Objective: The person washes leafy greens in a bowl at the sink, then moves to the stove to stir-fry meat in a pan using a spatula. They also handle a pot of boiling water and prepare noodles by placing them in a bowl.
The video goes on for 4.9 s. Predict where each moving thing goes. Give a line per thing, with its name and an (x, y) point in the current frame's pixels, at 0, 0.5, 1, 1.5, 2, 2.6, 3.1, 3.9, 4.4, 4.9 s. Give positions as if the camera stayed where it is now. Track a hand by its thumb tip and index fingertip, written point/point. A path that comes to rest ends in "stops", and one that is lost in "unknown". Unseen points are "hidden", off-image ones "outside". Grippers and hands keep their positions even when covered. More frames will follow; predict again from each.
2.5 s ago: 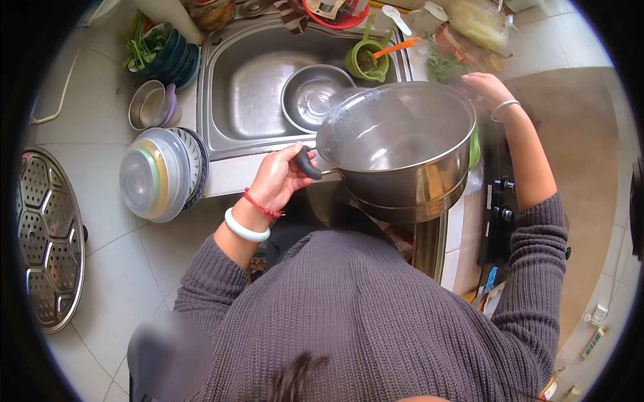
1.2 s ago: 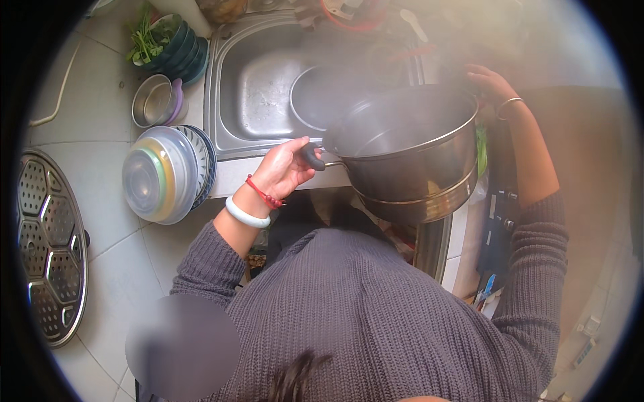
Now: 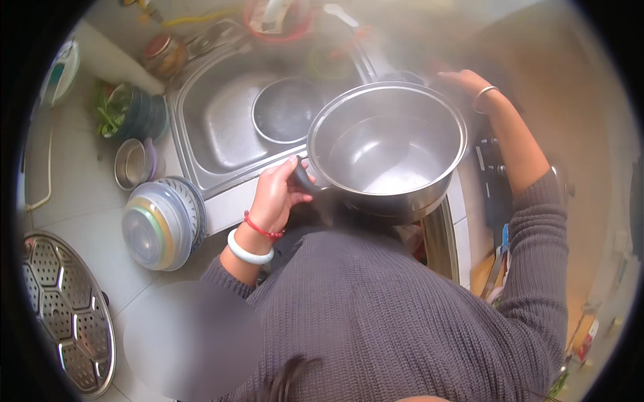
large steel pot with black handles: (387, 149) (445, 87) (524, 76) (525, 87) stops
round steel bowl: (288, 111) (288, 111) (288, 111) (288, 111) (288, 111) (288, 111) (289, 116) (238, 113) (236, 111) (237, 97)
left hand: (292, 156)/(307, 165) (393, 35)/(387, 57) (501, 35)/(496, 35) (518, 44)/(512, 49) (512, 29)/(504, 31) (253, 146)/(251, 148) (263, 142)/(259, 142) (215, 144)/(217, 145) (215, 131)/(209, 132) (248, 92)/(249, 93)
right hand: (439, 74)/(440, 87) (501, 64)/(492, 72) (561, 82)/(548, 84) (558, 102)/(550, 110) unknown

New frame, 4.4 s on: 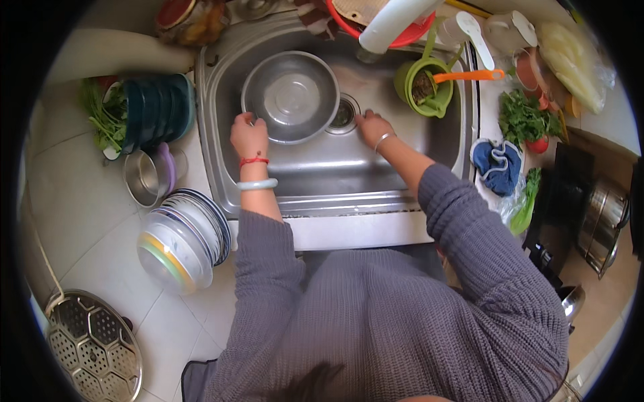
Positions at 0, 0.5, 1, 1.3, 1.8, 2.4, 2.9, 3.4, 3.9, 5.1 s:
clear plastic noodle bag: (575, 66) (575, 66) (575, 66) (575, 66) (572, 62) (565, 63) (564, 60) (558, 55) (562, 57) (554, 62)
bundle of dried rice noodles: hidden hidden hidden hidden hidden (561, 85) (570, 83) (566, 90) (583, 70) (597, 79)
left hand: (259, 120)/(251, 116) (311, 94)/(312, 90) (340, 74)/(337, 73) (458, 100)/(456, 95) (597, 74)/(594, 72) (555, 73)/(553, 62) (574, 94)/(586, 79) (564, 92)/(572, 81) (585, 79)/(581, 59) unknown
right hand: (367, 130)/(361, 120) (335, 176)/(333, 172) (369, 308)/(375, 304) (497, 213)/(487, 196) (588, 89)/(582, 81) (569, 108)/(573, 87) (578, 98)/(582, 83) (583, 112)/(580, 99) (580, 111)/(585, 96) (580, 104)/(587, 85)

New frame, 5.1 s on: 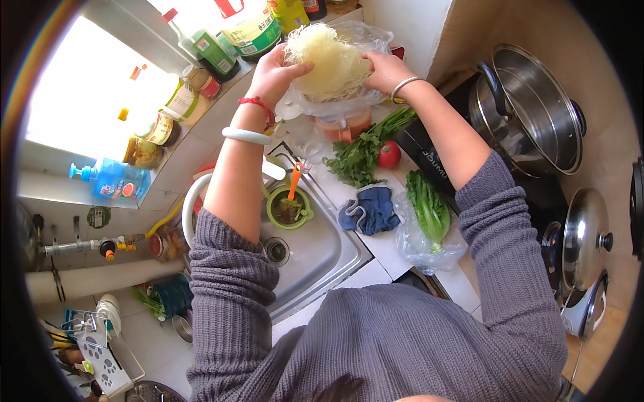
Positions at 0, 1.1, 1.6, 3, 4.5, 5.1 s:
clear plastic noodle bag: (340, 80) (336, 65) (326, 70) (329, 80) (335, 81) (342, 74)
bundle of dried rice noodles: (326, 62) (145, 159) (193, 288) hidden (242, 263) (242, 263)
bundle of dried rice noodles: (322, 69) (322, 69) hidden (331, 74) (233, 81) (192, 276)
left hand: (312, 65)/(308, 49) (124, 182)/(137, 158) (188, 301)/(188, 288) (312, 103)/(293, 52) (199, 66)/(237, 56) (187, 284)/(186, 275)
right hand: (367, 85)/(362, 58) (332, 70)/(325, 49) (330, 62)/(315, 47) (344, 68)/(323, 56) (342, 85)/(340, 79) (353, 65)/(354, 58)

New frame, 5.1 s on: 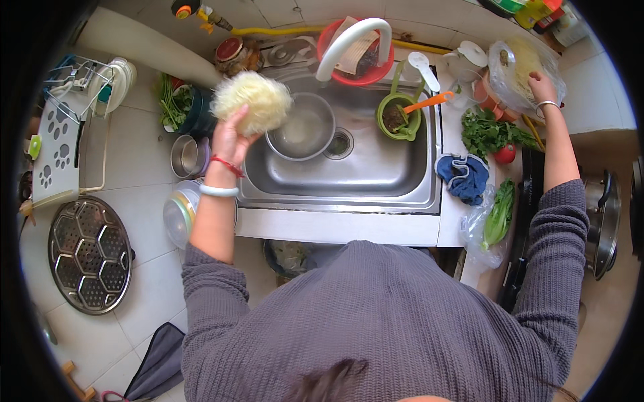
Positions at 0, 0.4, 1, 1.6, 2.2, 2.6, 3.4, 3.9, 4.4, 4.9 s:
bundle of dried rice noodles: (252, 102) (306, 127) (348, 102) hidden hidden hidden hidden hidden hidden hidden
bundle of dried rice noodles: (518, 63) (518, 63) (518, 63) (518, 63) (515, 60) (531, 62) stops
small bundle of dried rice noodles: hidden hidden hidden hidden hidden hidden (527, 83) (531, 65) (534, 54) (520, 86)
left hand: (246, 103)/(245, 97) (307, 123)/(291, 121) (434, 139)/(443, 126) (522, 71)/(529, 53) (499, 84)/(498, 63) (500, 79)/(496, 64) (503, 81)/(499, 68) (516, 53)/(509, 39) (519, 36)/(510, 19) (501, 67)/(496, 54)
right hand: (529, 78)/(530, 74) (543, 89)/(544, 80) (523, 89)/(519, 82) (541, 93)/(544, 75) (534, 88)/(533, 75) (553, 80)/(551, 64) (549, 98)/(549, 86) (548, 86)/(555, 84) (548, 74)/(558, 75) (531, 103)/(541, 96)

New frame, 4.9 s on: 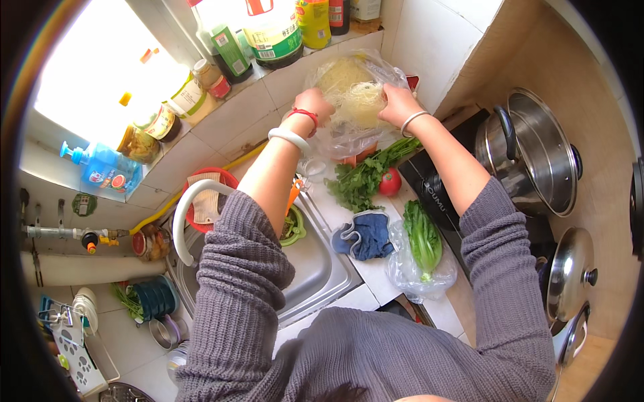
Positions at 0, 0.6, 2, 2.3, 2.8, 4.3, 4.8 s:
clear plastic noodle bag: (357, 103) (352, 105) (362, 100) (365, 99) (362, 95) (363, 94) (371, 92)
bundle of dried rice noodles: (344, 74) (344, 74) (354, 75) (355, 78) (364, 73) (310, 72) (311, 54)
left hand: (329, 108)/(320, 97) (335, 92)/(327, 73) (340, 81)/(337, 64) (341, 84)/(333, 58) (350, 86)/(351, 61) (305, 78)/(288, 65) (309, 58)/(290, 53)
right hand: (378, 112)/(384, 95) (371, 117)/(371, 107) (367, 41)/(371, 41) (375, 32)/(370, 36) (388, 22)/(386, 24) (381, 42)/(382, 39) (357, 65)/(350, 70)

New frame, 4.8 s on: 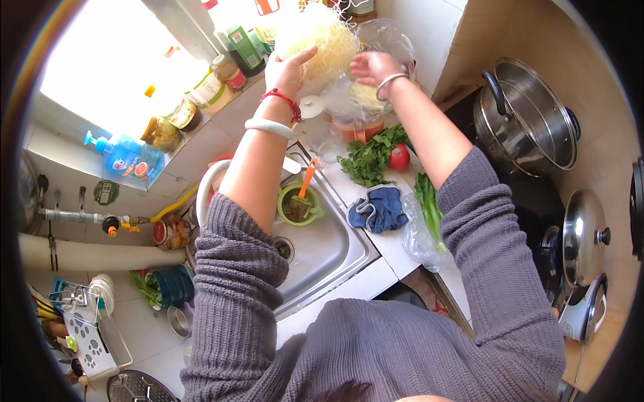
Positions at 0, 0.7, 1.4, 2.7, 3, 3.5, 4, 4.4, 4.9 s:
clear plastic noodle bag: (372, 75) (371, 77) (378, 77) (378, 77) (378, 77) (378, 77) (378, 77) (369, 78) (360, 59)
bundle of dried rice noodles: (316, 42) (336, 42) (219, 131) (222, 270) (226, 265) (223, 265) (222, 271) hidden hidden
small bundle of dried rice noodles: (366, 96) (375, 88) hidden hidden hidden hidden (373, 92) (373, 92) (367, 81)
left hand: (315, 47)/(298, 45) (332, 43)/(315, 44) (210, 92)/(254, 78) (252, 270)/(239, 259) (254, 270)/(241, 259) (242, 270)/(231, 260) (314, 183)/(316, 163) (355, 131)/(354, 122) (337, 77)/(335, 77)
right hand: (357, 53)/(352, 58) (366, 96)/(364, 98) (287, 58)/(269, 71) (256, 264)/(245, 253) (259, 267)/(247, 254) (259, 268)/(247, 256) (353, 160)/(352, 153) (397, 65)/(410, 53) (400, 10)/(398, 10)

